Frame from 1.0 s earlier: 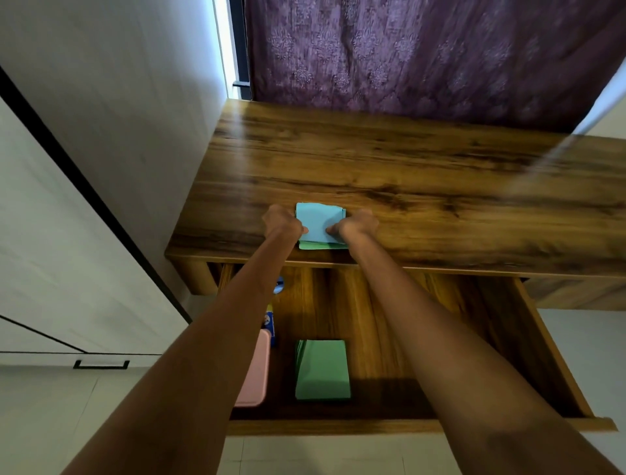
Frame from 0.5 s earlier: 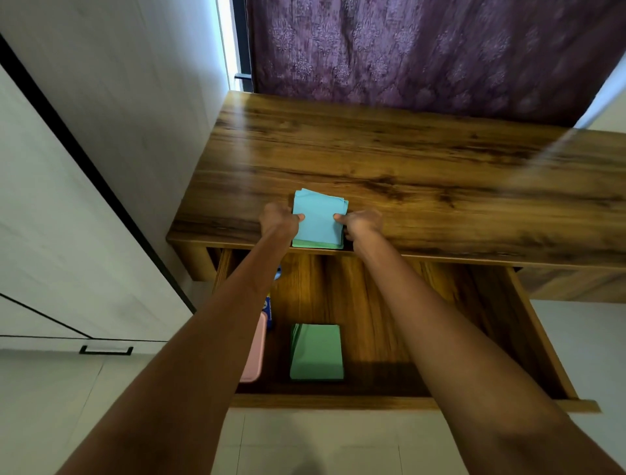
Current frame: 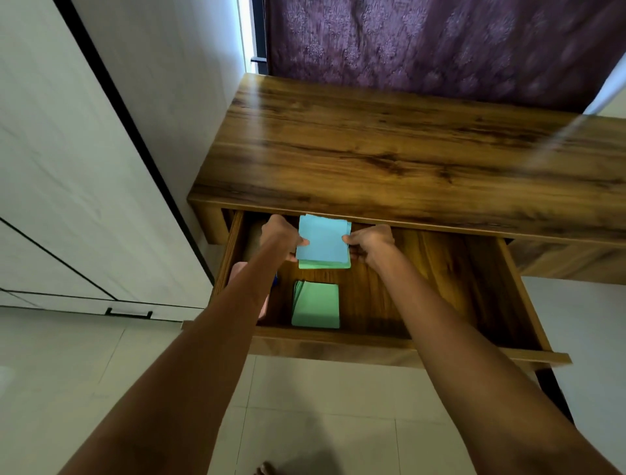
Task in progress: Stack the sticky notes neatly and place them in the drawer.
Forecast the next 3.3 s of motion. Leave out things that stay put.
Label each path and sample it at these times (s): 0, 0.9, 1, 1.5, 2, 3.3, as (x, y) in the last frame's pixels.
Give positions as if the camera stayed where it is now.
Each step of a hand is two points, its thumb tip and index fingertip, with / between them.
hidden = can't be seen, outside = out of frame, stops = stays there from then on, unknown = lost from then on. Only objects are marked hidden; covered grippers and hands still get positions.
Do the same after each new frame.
stack of blue and green sticky notes: (324, 241) (323, 304) (322, 304) (310, 299) (310, 299) hidden
wooden drawer: (377, 299) (377, 299) (377, 299) (377, 299) (369, 303) (361, 246)
left hand: (309, 246)/(297, 239) (299, 299)/(292, 283) (299, 300)/(292, 283) (357, 331)/(351, 311) (354, 344)/(357, 324) (348, 223)/(355, 201)
right hand: (339, 243)/(344, 242) (339, 299)/(345, 300) (339, 297)/(344, 299) (368, 275)/(370, 280) (383, 356)/(382, 324) (381, 228)/(391, 202)

